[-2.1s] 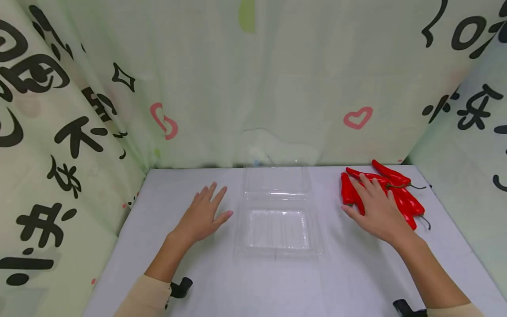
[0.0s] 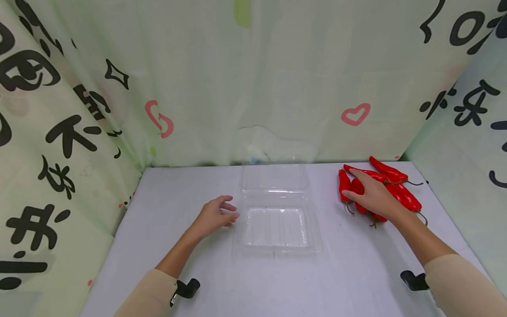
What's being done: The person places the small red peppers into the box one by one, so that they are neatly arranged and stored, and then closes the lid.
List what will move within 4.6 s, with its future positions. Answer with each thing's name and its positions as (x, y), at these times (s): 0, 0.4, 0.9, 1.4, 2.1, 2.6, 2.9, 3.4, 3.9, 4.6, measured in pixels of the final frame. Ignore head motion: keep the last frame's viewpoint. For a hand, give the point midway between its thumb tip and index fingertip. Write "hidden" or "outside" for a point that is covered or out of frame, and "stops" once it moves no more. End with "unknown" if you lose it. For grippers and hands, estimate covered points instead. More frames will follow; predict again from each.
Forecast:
left hand: (243, 205) (244, 208) (246, 214) (246, 216) stops
right hand: (351, 184) (350, 182) (352, 180) (348, 180) (345, 183) (342, 188) (342, 188) (342, 187) (343, 187) (345, 183)

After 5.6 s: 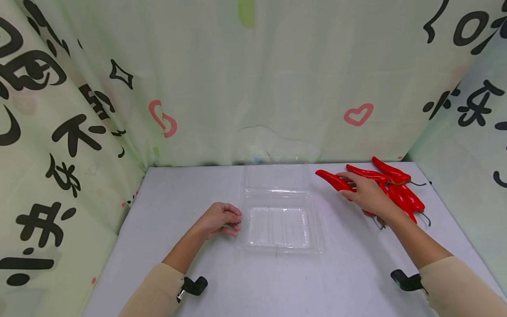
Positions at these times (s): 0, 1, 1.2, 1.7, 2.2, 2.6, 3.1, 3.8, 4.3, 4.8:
small red chili pepper: (335, 181) (312, 187) (306, 187) (294, 193) (283, 198) (279, 204) (273, 205) (273, 209) stops
right hand: (343, 184) (324, 191) (318, 191) (303, 195) (294, 201) (290, 204) (285, 206) (285, 210) stops

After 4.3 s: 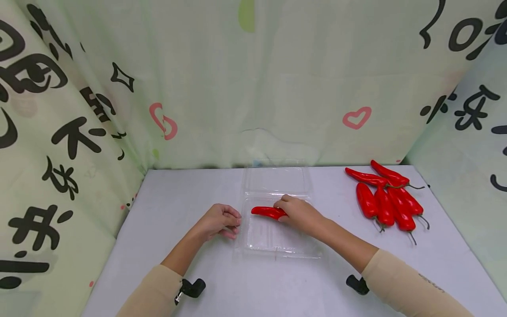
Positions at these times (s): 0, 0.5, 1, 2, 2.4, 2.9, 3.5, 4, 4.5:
right hand: (283, 213) (283, 213) (283, 212) (284, 211) (285, 211) (296, 206) (322, 197) (346, 195) (361, 197)

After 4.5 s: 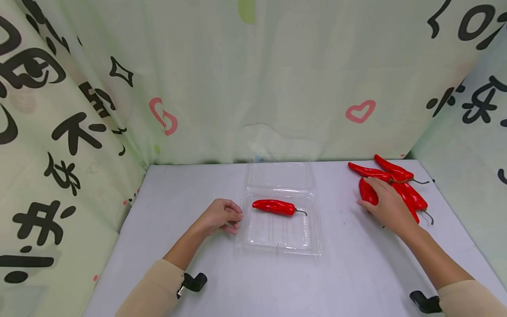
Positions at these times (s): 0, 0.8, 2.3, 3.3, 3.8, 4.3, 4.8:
small red chili pepper: (368, 192) (366, 193) (356, 194) (357, 192) (356, 189) (350, 187) (343, 186)
right hand: (364, 193) (366, 199) (358, 199) (360, 195) (362, 193) (357, 191) (350, 189)

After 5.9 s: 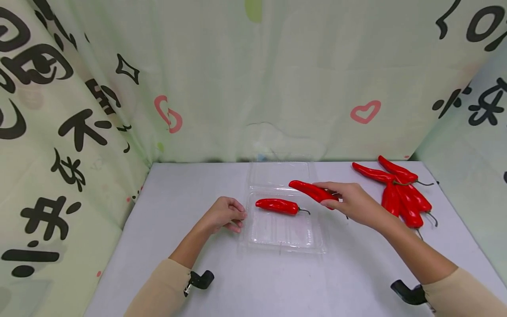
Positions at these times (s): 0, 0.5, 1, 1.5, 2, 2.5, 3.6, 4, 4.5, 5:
small red chili pepper: (313, 192) (299, 195) (287, 199) (280, 205) (278, 209) (278, 214) stops
right hand: (323, 195) (311, 198) (298, 200) (291, 206) (289, 211) (290, 214) stops

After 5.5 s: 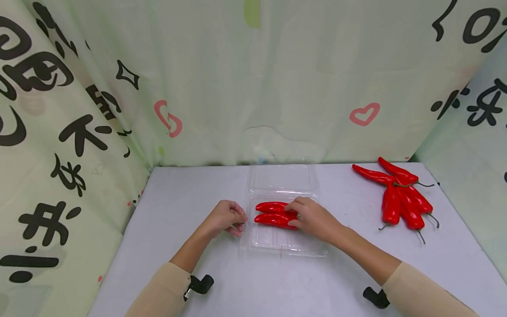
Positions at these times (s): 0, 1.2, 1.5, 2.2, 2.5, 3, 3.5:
right hand: (294, 217) (348, 199) (363, 198) (392, 196) (395, 198) (394, 201) (392, 203)

